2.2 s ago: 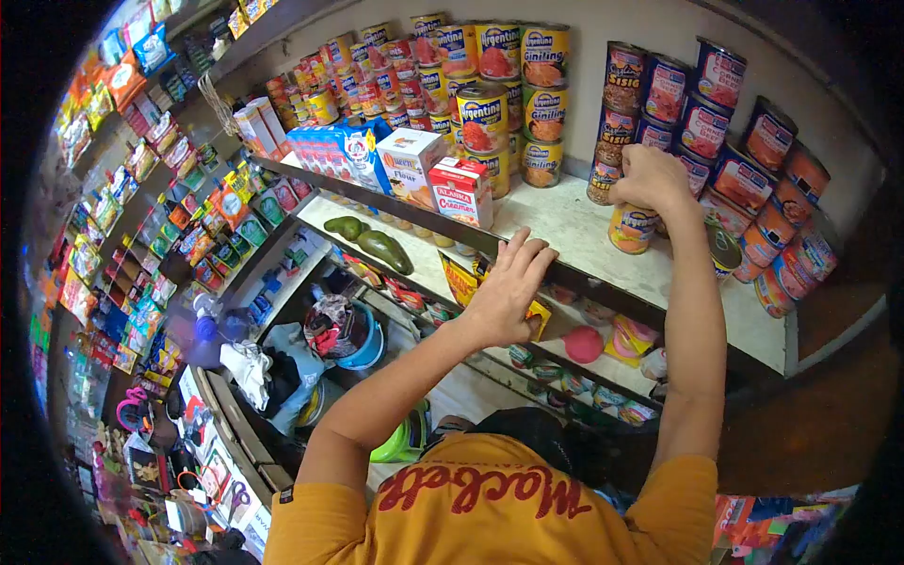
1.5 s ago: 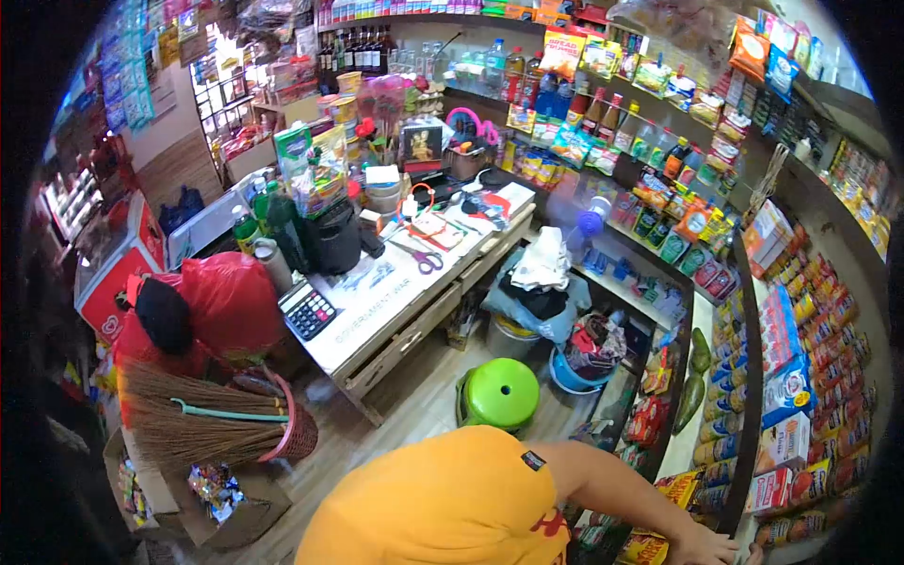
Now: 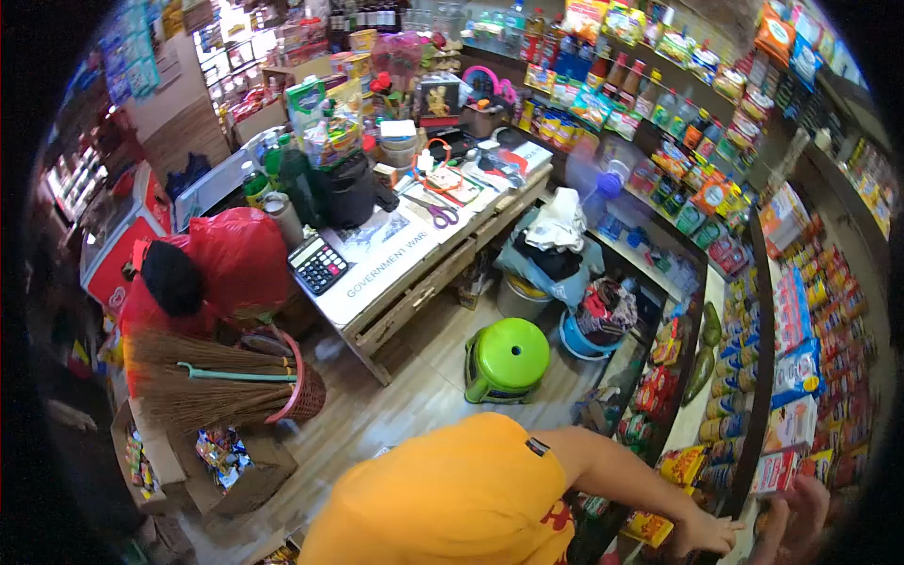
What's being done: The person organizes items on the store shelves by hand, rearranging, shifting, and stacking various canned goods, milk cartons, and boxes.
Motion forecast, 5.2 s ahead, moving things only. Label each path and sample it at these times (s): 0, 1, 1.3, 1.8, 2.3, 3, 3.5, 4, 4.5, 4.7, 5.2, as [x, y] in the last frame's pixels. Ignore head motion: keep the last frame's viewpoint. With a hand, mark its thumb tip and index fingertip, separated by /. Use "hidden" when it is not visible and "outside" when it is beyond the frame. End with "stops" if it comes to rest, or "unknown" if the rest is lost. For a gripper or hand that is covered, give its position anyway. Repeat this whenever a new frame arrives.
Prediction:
stack of two yellow Argentina corned beef cans: [804, 478] [804, 478] [805, 478] [802, 477] [769, 548] outside stops
stack of three green-yellow Argentina Giniling cans: [813, 514] [813, 514] [813, 514] [813, 514] [813, 514] [810, 517] [805, 516] [805, 523] [799, 537] stops
left hand: [697, 562]/[725, 557] [690, 543]/[725, 554] [690, 543]/[725, 554] [688, 540]/[724, 556] [694, 546]/[728, 555] [762, 548]/[786, 517] [770, 533]/[792, 503] [777, 542]/[792, 505] [770, 553]/[786, 524] [765, 557]/[784, 530] [755, 559]/[784, 529]
right hand: [782, 506]/[807, 474] [782, 518]/[823, 494] [789, 487]/[828, 490] [795, 465]/[823, 489] unknown

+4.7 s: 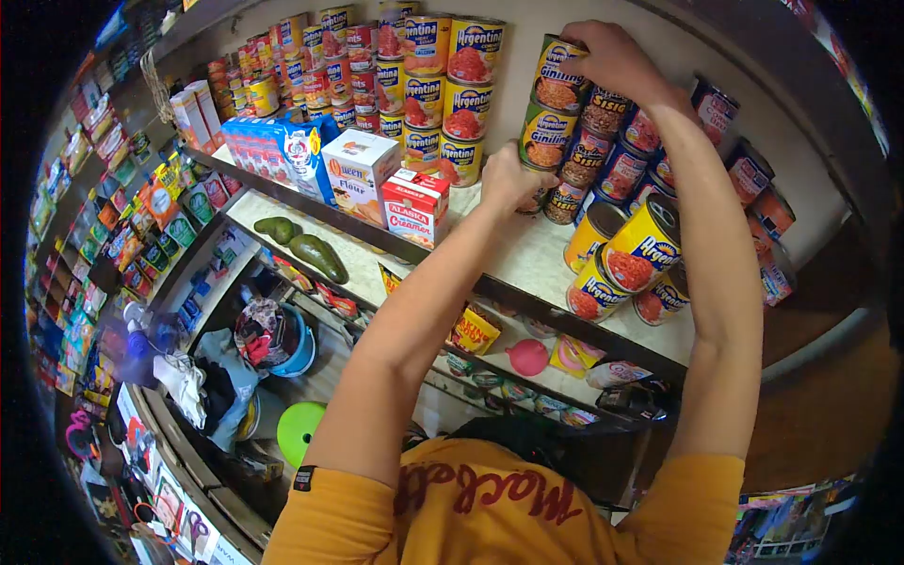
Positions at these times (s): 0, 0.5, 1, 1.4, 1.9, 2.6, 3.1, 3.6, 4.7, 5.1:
stack of three green-yellow Argentina Giniling cans: [548, 134] [548, 132] [547, 130] [545, 127] [511, 98] stops
stack of three large yellow Argentina corned beef cans: [468, 109] [468, 109] [468, 109] [468, 109] [468, 109] [467, 111] [474, 114] [469, 114] [425, 82] [425, 82]
left hand: [554, 184]/[523, 155] [551, 195]/[522, 151] [558, 172]/[520, 148] [557, 173]/[520, 150] [445, 308]/[451, 289] [272, 169]/[252, 158] [267, 171]/[255, 159] [265, 172]/[248, 158] [149, 207]/[157, 192] [242, 128]/[249, 111]
right hand: [566, 64]/[564, 41] [564, 64]/[563, 37] [569, 75]/[565, 41] [566, 71]/[561, 23] [489, 130]/[497, 79] [443, 136]/[475, 114] [444, 144]/[479, 118] [437, 140]/[472, 115] [349, 100]/[350, 89] [326, 119]/[329, 118]

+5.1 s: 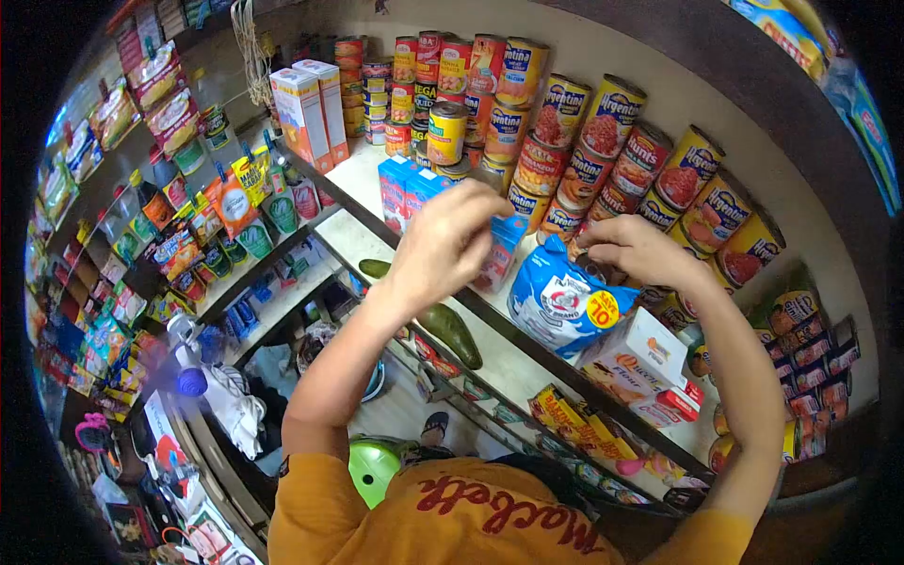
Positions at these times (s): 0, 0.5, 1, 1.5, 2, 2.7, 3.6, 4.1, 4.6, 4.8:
stack of three large yellow Argentina corned beef cans: [718, 278] [718, 278] [718, 278] [718, 278] [718, 278] [718, 278] [705, 292] [710, 276] stops
left hand: [480, 231]/[501, 210] [528, 148]/[549, 127] [520, 140]/[535, 130] [528, 164]/[530, 129] [516, 175]/[534, 135] [528, 185]/[534, 134] [552, 230]/[550, 219] [568, 182]/[576, 169] [614, 128]/[632, 98] [608, 128]/[620, 77]
right hand: [591, 255]/[582, 245] [515, 238]/[515, 232] [522, 224]/[517, 224] [551, 119]/[550, 99] [564, 96]/[559, 72] [653, 179]/[661, 154] [678, 336]/[685, 320] [636, 264]/[630, 259] [560, 233]/[567, 253] [560, 232]/[567, 251]

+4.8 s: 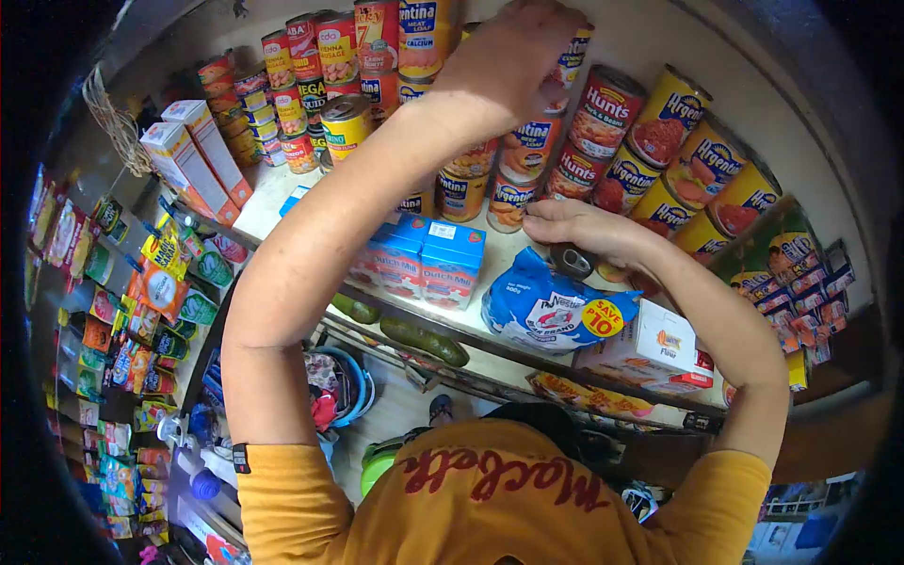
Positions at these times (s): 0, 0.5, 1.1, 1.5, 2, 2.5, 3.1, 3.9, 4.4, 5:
stack of red Hunt's pork and beans cans: [581, 165] [581, 165] [584, 168] [579, 168] [568, 166] [574, 162] [574, 162] [574, 162] [580, 166] [599, 175]
stack of two small yellow Argentina cans: [621, 189] [621, 189] [621, 189] [621, 189] [621, 189] [621, 189] [621, 189] [621, 189] [621, 189] [629, 208]
left hand: [564, 85]/[569, 14] [563, 85]/[575, 19] [615, 130]/[635, 82] [618, 117]/[625, 79] [615, 113]/[625, 80] [566, 60]/[577, 21] [546, 94]/[577, 22] [598, 125]/[628, 67] [579, 159]/[641, 101] [635, 146]/[686, 95]
right hand: [523, 223]/[535, 239] [522, 232]/[520, 213] [567, 231]/[547, 241] [570, 234]/[546, 239] [570, 220]/[550, 210] [614, 255]/[597, 196] [698, 265]/[695, 221] [685, 272]/[685, 256] [576, 221]/[565, 204] [642, 283]/[623, 263]

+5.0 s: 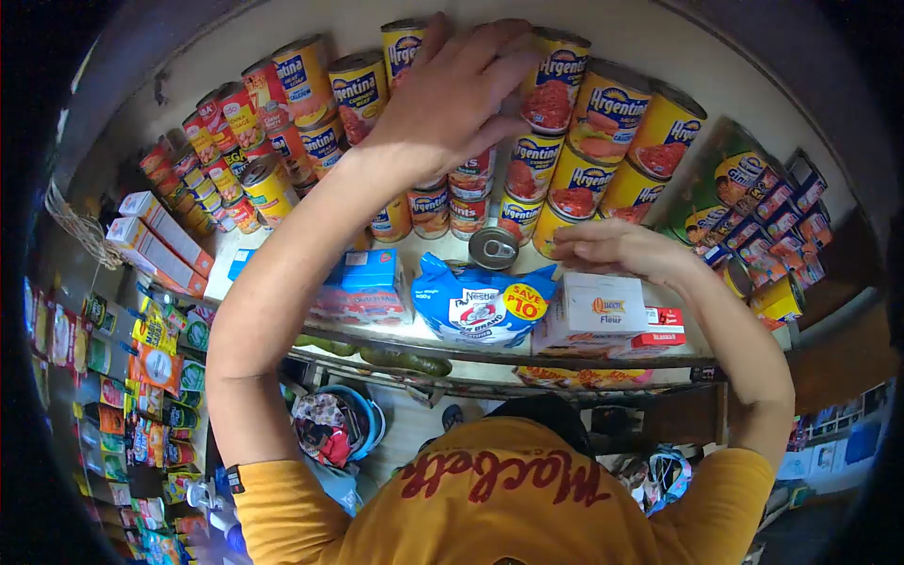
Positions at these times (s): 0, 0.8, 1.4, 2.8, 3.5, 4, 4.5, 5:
slim yellow Argentina corned beef can: [552, 82] [549, 85] [543, 82] [540, 75] [523, 76] [527, 81] [532, 87] [605, 161]
left hand: [515, 122]/[545, 51] [541, 116]/[579, 48] [536, 112]/[570, 44] [550, 101]/[550, 35] [545, 92]/[534, 44] [506, 72]/[501, 44] [528, 62]/[508, 22] [538, 104]/[525, 67]
right hand: [577, 254]/[557, 239] [551, 293]/[525, 221] [528, 268]/[519, 211] [517, 201]/[530, 177] [514, 194]/[531, 173] [551, 132]/[557, 71] [523, 61]/[517, 12] [630, 176]/[644, 112]

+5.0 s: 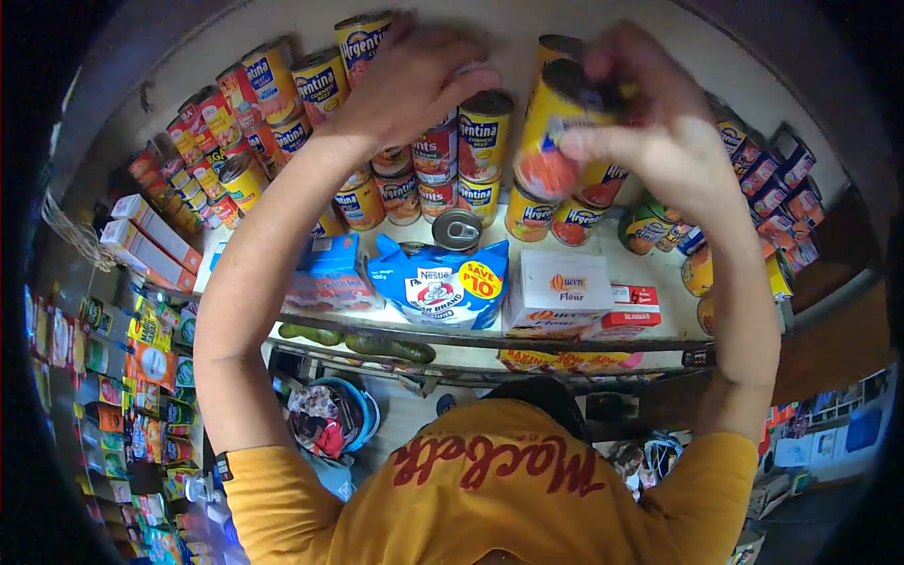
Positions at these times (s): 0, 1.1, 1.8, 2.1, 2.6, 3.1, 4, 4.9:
orange-yellow Argentina meat loaf can: [699, 270] [699, 270] [699, 270] [699, 270] [699, 270] [699, 270] [635, 256] [631, 236]
slim yellow Argentina corned beef can: [559, 134] [557, 228] stops
stack of three large yellow Argentina corned beef cans: [603, 181] [603, 181] [601, 169] [599, 170] [590, 170] stops
left hand: [486, 83]/[476, 49] [480, 152]/[500, 112] [524, 146]/[516, 79] [542, 150]/[512, 80] [537, 147]/[509, 82] [521, 141]/[511, 85] [490, 209]/[494, 165] [438, 257]/[423, 231]
right hand: [573, 143]/[587, 78] [565, 220]/[573, 204] [584, 229]/[585, 197] [583, 227]/[586, 194] [577, 226]/[578, 187] [695, 219]/[693, 202] [632, 249]/[660, 231] [639, 246]/[647, 235]

